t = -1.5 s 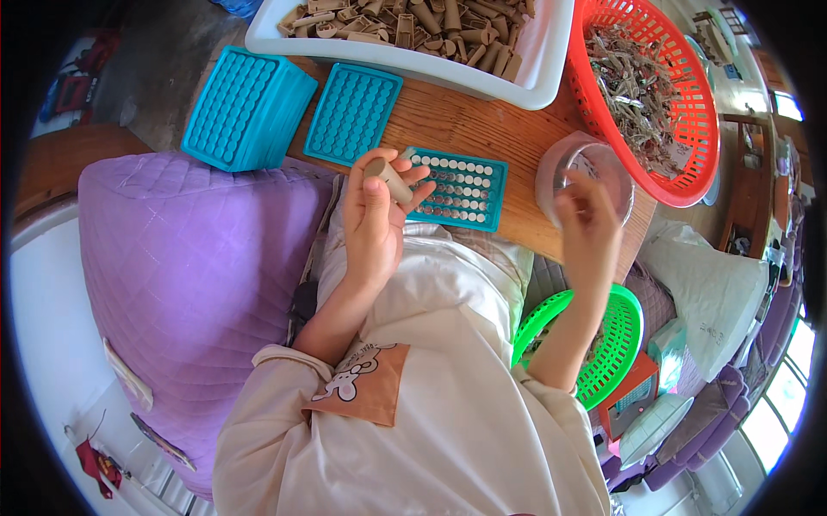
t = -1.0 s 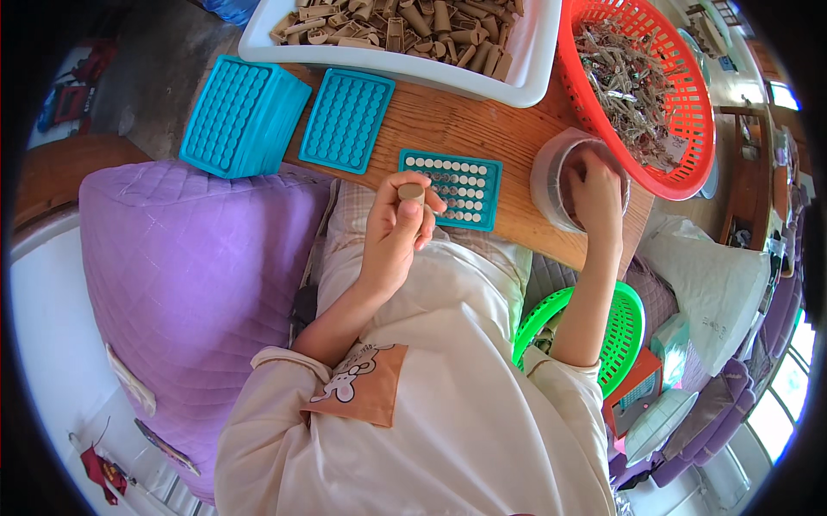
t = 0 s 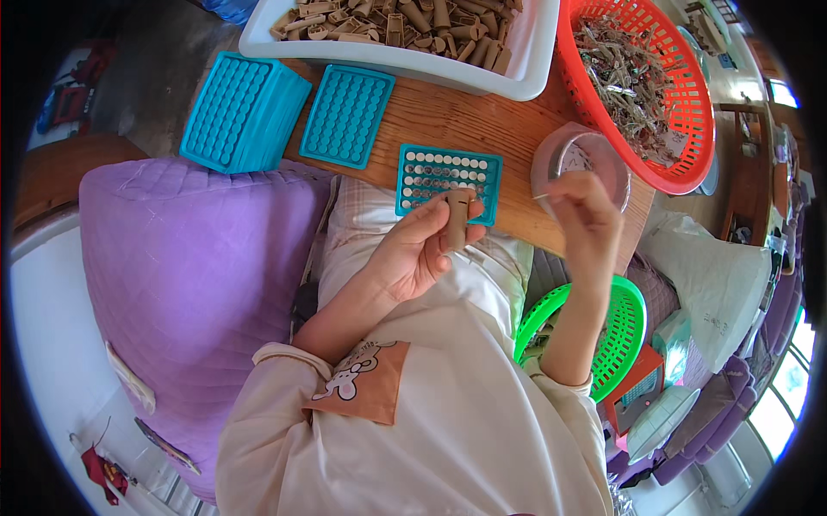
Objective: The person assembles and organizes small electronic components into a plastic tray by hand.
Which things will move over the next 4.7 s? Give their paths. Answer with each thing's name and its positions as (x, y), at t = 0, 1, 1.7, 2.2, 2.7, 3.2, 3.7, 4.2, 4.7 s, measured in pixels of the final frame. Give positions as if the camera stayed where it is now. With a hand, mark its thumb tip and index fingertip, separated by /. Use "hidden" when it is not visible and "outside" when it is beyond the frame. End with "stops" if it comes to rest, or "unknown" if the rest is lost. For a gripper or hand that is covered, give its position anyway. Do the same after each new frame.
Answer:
tan cork-shaped light casing: (456, 221) (467, 234) (489, 261) hidden hidden hidden hidden hidden hidden
small metal pin: (540, 196) (483, 221) hidden hidden hidden hidden hidden hidden hidden
tan half-shell battery housing: hidden hidden hidden hidden hidden (476, 51) (510, 217) (469, 241) (436, 232)
LED circuit module with wire bundle: hidden hidden hidden hidden hidden (713, 141) (561, 225) (511, 242) (500, 223)
left hand: (437, 202)/(466, 193) (467, 218)/(484, 213) (492, 248)/(506, 237) (420, 38)/(423, 16) (385, 16)/(391, 6) (481, 72)/(513, 44) (562, 252)/(562, 204) (516, 257)/(519, 235) (488, 241)/(479, 193)
right hand: (558, 191)/(555, 182) (492, 225)/(494, 220) (503, 258)/(497, 236) (602, 327)/(602, 300) (638, 149)/(641, 136) (705, 142)/(708, 124) (554, 230)/(561, 210) (545, 232)/(565, 192) (503, 235)/(512, 207)

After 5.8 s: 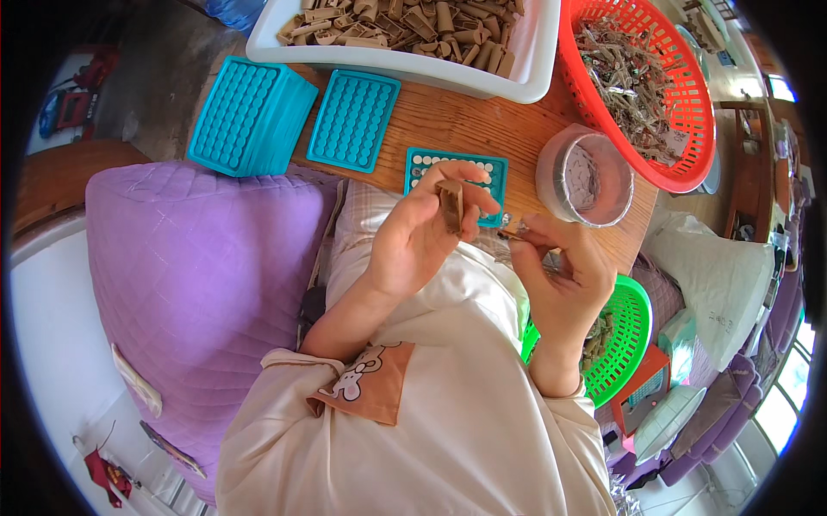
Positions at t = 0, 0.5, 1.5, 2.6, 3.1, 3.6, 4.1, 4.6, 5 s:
tan half-shell battery housing: (450, 206) (477, 222) (466, 202) (469, 217) (440, 213) (446, 219) (449, 223) stops
LED circuit module with wire bundle: (513, 232) (494, 226) (471, 210) (469, 220) (440, 213) (446, 218) (449, 216) (450, 230) (453, 226)
left hand: (470, 219)/(482, 181) (489, 262)/(483, 191) (464, 203)/(468, 167) (467, 221)/(471, 191) (437, 205)/(442, 177) (444, 211)/(453, 186) (451, 223)/(459, 196) (449, 220)/(466, 207) (454, 220)/(466, 204)
right hand: (516, 241)/(528, 225) (502, 241)/(513, 234) (487, 232)/(507, 195) (484, 225)/(487, 181) (501, 174)/(501, 162) (498, 172)/(495, 161) (473, 209)/(477, 202) (495, 192)/(495, 175) (500, 192)/(500, 185)

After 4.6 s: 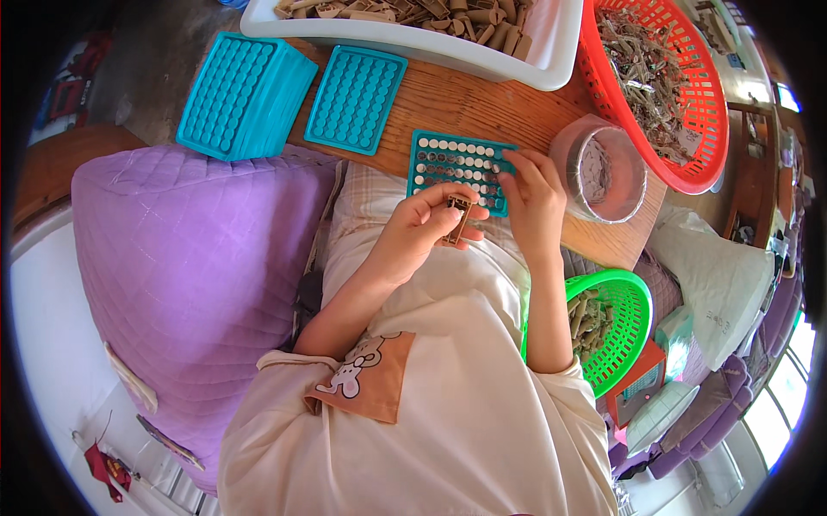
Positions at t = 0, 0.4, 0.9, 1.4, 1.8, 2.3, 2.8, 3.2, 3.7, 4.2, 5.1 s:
tan half-shell battery housing: (456, 221) (460, 218) (468, 226) (455, 217) (469, 213) (473, 239) (430, 224) (438, 226) (433, 196) (457, 186) (467, 206)
LED circuit module with wire bundle: (456, 219) (459, 215) (457, 215) (455, 215) hidden hidden hidden hidden (433, 199) (459, 192) hidden
silver button cell battery: hidden (502, 175) (477, 216) (458, 202) hidden hidden hidden hidden hidden hidden hidden
silver button cell battery: hidden hidden hidden (495, 183) (477, 209) hidden hidden hidden hidden hidden hidden
tan half-shell cover: hidden hidden hidden hidden hidden hidden hidden hidden (506, 39) (507, 184) (474, 215)
left hand: (456, 209)/(473, 196) (462, 210)/(474, 192) (474, 223)/(486, 202) (457, 203)/(472, 195) (472, 217)/(483, 197) (470, 251)/(486, 233) (435, 219)/(452, 211) (443, 224)/(459, 213) (421, 181)/(439, 163) (449, 194)/(455, 150) (473, 222)/(470, 183)
right hand: (504, 180)/(505, 163) (509, 180)/(510, 174) (495, 222)/(492, 214) (506, 185)/(507, 175) (486, 218)/(490, 210) (479, 242)/(473, 200) outside (356, 5)/outside (529, 43)/(530, 26) (505, 206)/(515, 180) (451, 224)/(460, 205)

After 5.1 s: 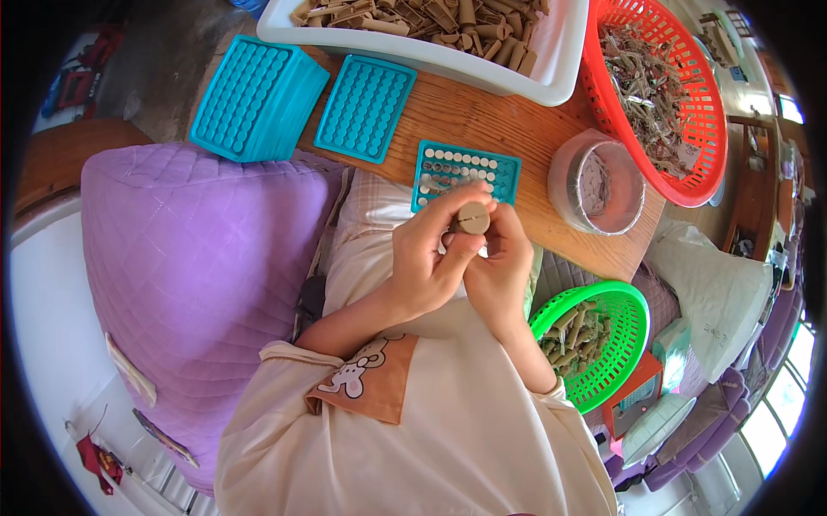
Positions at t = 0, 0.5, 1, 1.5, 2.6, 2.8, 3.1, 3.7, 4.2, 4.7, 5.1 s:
tan half-shell battery housing: (470, 214) (440, 185) (458, 196) (483, 214) (481, 225) (482, 229) (484, 230) (488, 226) (490, 239) hidden hidden
tan half-shell cover: (477, 223) (447, 188) (462, 196) (485, 214) (482, 225) (483, 229) (485, 230) (489, 226) (491, 239) hidden hidden
left hand: (476, 229)/(474, 193) (451, 199)/(461, 167) (445, 190)/(464, 167) (467, 194)/(492, 188) (460, 200)/(494, 201) (464, 204)/(497, 203) (474, 213)/(499, 203) (480, 205)/(503, 201) (488, 219)/(504, 220) (527, 165)/(534, 138) (434, 14)/outside
right hand: (454, 232)/(464, 214) (476, 228)/(486, 194) (590, 171)/(591, 161) (587, 164)/(587, 154) (516, 206)/(512, 194) (517, 210)/(516, 199) (506, 216)/(513, 207) (512, 209)/(516, 204) (514, 226)/(515, 223) (606, 323)/(606, 306) (664, 191)/(661, 167)

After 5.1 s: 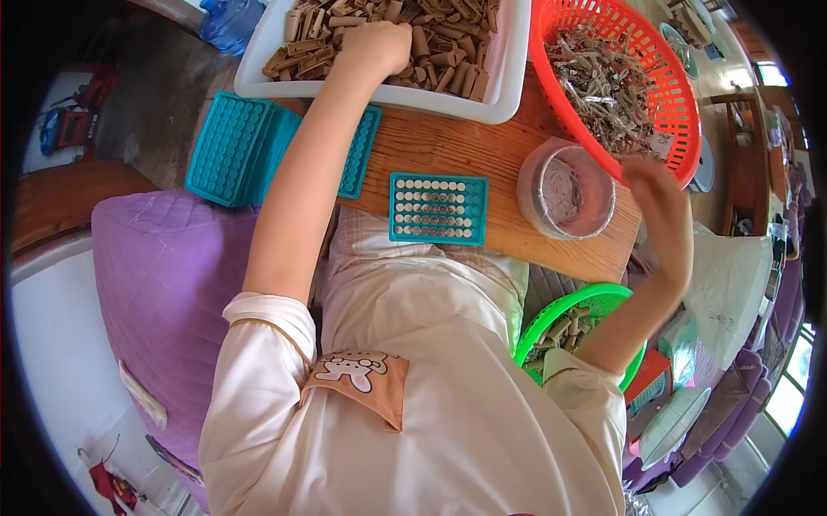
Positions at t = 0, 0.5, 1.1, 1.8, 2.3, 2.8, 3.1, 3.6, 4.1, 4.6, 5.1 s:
tan half-shell battery housing: hidden hidden (499, 152) (451, 227) (440, 253) (445, 234) (439, 229) (434, 229) (442, 247) (394, 244) (431, 263)
LED circuit module with wire bundle: hidden hidden (613, 166) (499, 227) (459, 262) (456, 244) (446, 236) (436, 229) (443, 248) (396, 240) (429, 260)
silver button cell battery: hidden hidden hidden hidden hidden hidden hidden hidden hidden (467, 219) (441, 258)
left hand: (389, 50)/(390, 35) (400, 33)/(402, 24) (481, 141)/(478, 110) (452, 264)/(445, 174) (443, 315)/(436, 214) (443, 254)/(452, 185) (429, 245)/(435, 186) (412, 225)/(427, 185) (433, 259)/(434, 207) (385, 245)/(391, 205) (427, 269)/(428, 227)
right hand: (630, 184)/(624, 160) (611, 57)/(610, 54) (671, 158)/(660, 136) (503, 248)/(517, 236) (464, 276)/(480, 264) (474, 258)/(491, 237) (470, 255)/(478, 228) (469, 260)/(469, 204) (472, 245)/(471, 216) (475, 224)/(475, 211) (451, 259)/(446, 249)

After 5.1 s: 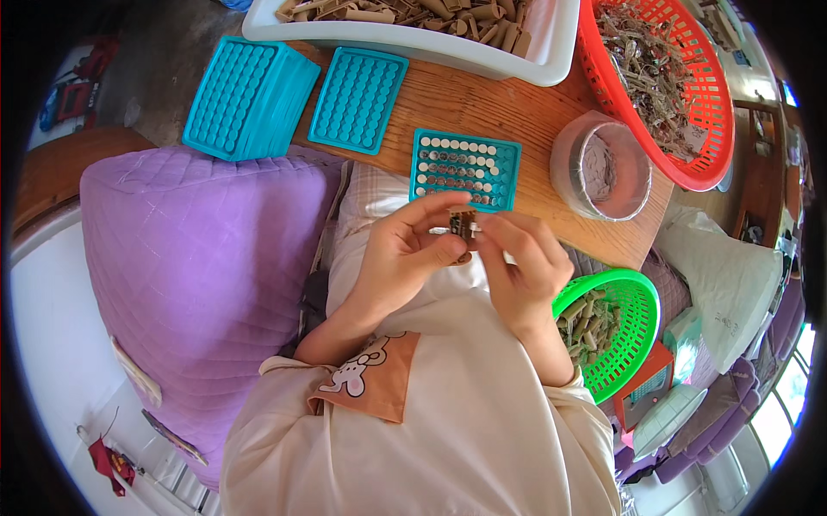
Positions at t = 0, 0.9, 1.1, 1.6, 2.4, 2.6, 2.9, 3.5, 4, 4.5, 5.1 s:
tan half-shell battery housing: (461, 232) (453, 240) (459, 244) (455, 240) (464, 233) (468, 235) (467, 244) (460, 273) (442, 246) (433, 224) (444, 236)
LED circuit module with wire bundle: (460, 228) (453, 239) (459, 242) (455, 239) (462, 233) (467, 234) (461, 237) (451, 243) (442, 248) (434, 226) (418, 202)
silver button cell battery: (474, 227) (454, 228) hidden hidden hidden hidden hidden hidden hidden hidden hidden
silver button cell battery: hidden (496, 202) (489, 240) (458, 237) hidden hidden hidden hidden hidden hidden hidden
tan half-shell cover: hidden hidden hidden hidden hidden hidden hidden (436, 3) outside (485, 224) (462, 234)
left hand: (458, 238)/(460, 191) (452, 233)/(467, 217) (459, 242)/(472, 220) (455, 245)/(468, 227) (462, 245)/(471, 214) (468, 248)/(477, 215) (468, 256)/(473, 226) (455, 284)/(478, 272) (437, 244)/(454, 219) (419, 229)/(429, 187) (450, 256)/(446, 205)
right hand: (484, 229)/(482, 218) (505, 210)/(508, 203) (494, 241)/(501, 232) (504, 186)/(512, 167) (481, 243)/(492, 237) (485, 244)/(492, 239) (485, 253)/(483, 235) (464, 9)/outside outside (485, 249)/(491, 221) (453, 258)/(467, 235)

